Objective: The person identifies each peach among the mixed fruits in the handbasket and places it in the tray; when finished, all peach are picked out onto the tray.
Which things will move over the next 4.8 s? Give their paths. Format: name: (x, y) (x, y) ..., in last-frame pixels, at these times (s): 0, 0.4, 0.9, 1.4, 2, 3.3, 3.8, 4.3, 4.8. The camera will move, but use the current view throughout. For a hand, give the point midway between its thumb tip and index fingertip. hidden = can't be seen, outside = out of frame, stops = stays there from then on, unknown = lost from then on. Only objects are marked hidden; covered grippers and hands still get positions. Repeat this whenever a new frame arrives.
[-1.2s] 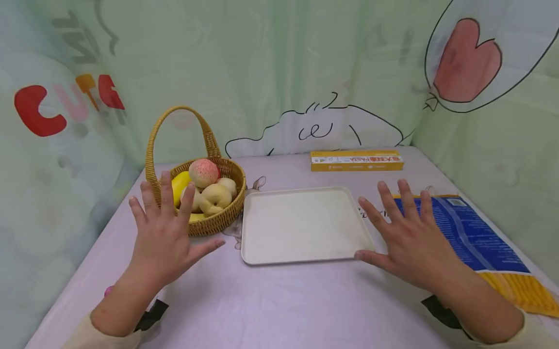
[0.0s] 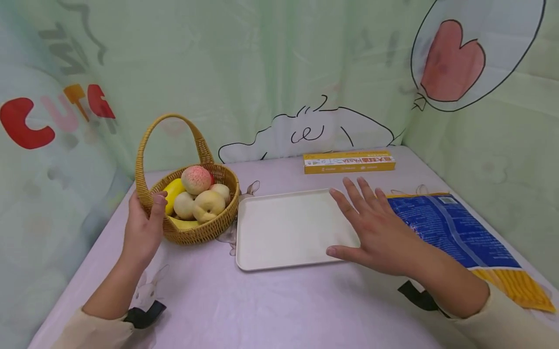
left hand: (169, 189) (163, 189) (167, 195) (169, 199) stops
right hand: (343, 220) (330, 214) (314, 208) (301, 202) (282, 197) (250, 200) (236, 199) (224, 192) (215, 196)

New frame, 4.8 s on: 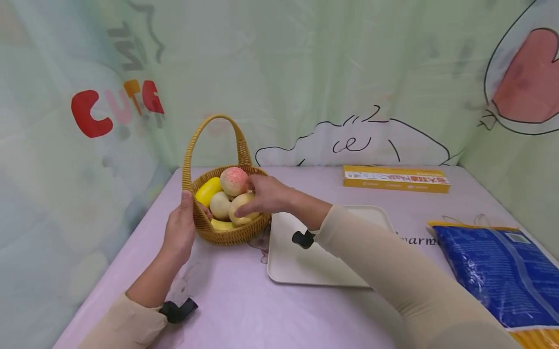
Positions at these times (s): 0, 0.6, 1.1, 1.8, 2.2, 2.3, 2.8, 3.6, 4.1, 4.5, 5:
pale yellow peach: (244, 209) (243, 210) (243, 209) (244, 206) (246, 204) (247, 204) (256, 203) (283, 203) (294, 208) (293, 212) (292, 215)
right hand: (252, 201) (251, 211) (252, 209) (254, 202) (256, 199) (258, 200) (267, 200) (293, 199) (305, 205) stops

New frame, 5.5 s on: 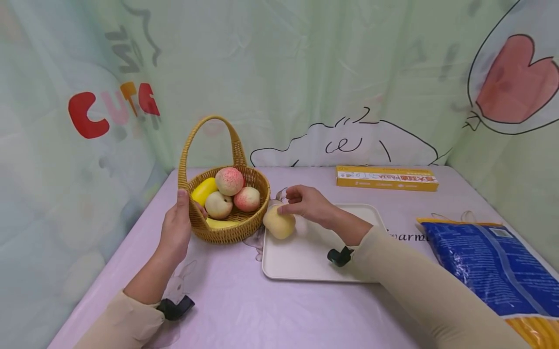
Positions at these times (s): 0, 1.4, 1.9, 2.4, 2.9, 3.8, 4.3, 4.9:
right hand: (295, 202) (282, 189) (272, 189) (267, 183) (258, 178) (246, 170) (241, 178) (236, 183)

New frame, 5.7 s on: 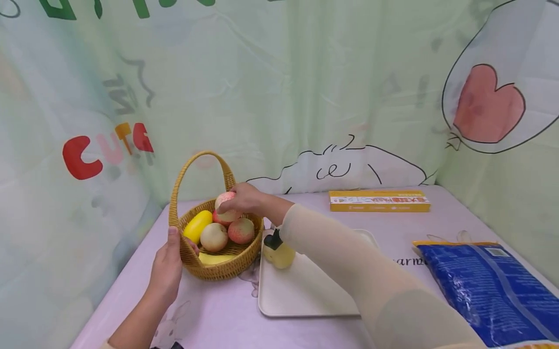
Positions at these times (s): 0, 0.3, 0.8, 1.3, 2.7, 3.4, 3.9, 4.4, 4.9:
pink and cream peach: (229, 207) (237, 206) (251, 204) (268, 201) (307, 234) (308, 242) stops
right hand: (236, 208) (244, 209) (258, 206) (274, 201) (315, 230) (313, 234) (314, 226) (308, 220) (292, 212)

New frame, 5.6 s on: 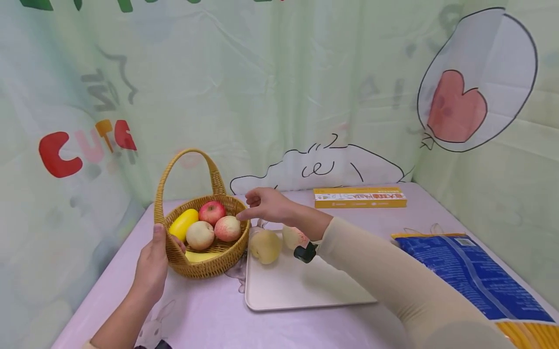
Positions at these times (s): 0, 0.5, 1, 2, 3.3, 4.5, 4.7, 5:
pink and cream peach: (228, 229) (228, 229) (228, 229) (227, 230) (229, 215) (257, 229) (264, 238) (273, 251)
right hand: (255, 207) (241, 213) (235, 216) (236, 229) (240, 216) (270, 226) (278, 236) (285, 249)

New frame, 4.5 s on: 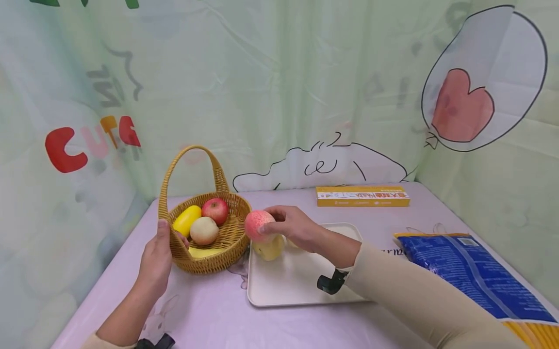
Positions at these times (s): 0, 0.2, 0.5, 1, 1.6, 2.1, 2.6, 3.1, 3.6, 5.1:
pink and cream peach: (259, 226) (266, 235) (275, 248) (280, 271) (273, 274) (261, 274) stops
right hand: (272, 223) (280, 233) (287, 247) (290, 270) (293, 264) (292, 255) (283, 237) (276, 230) (269, 220) (230, 215)

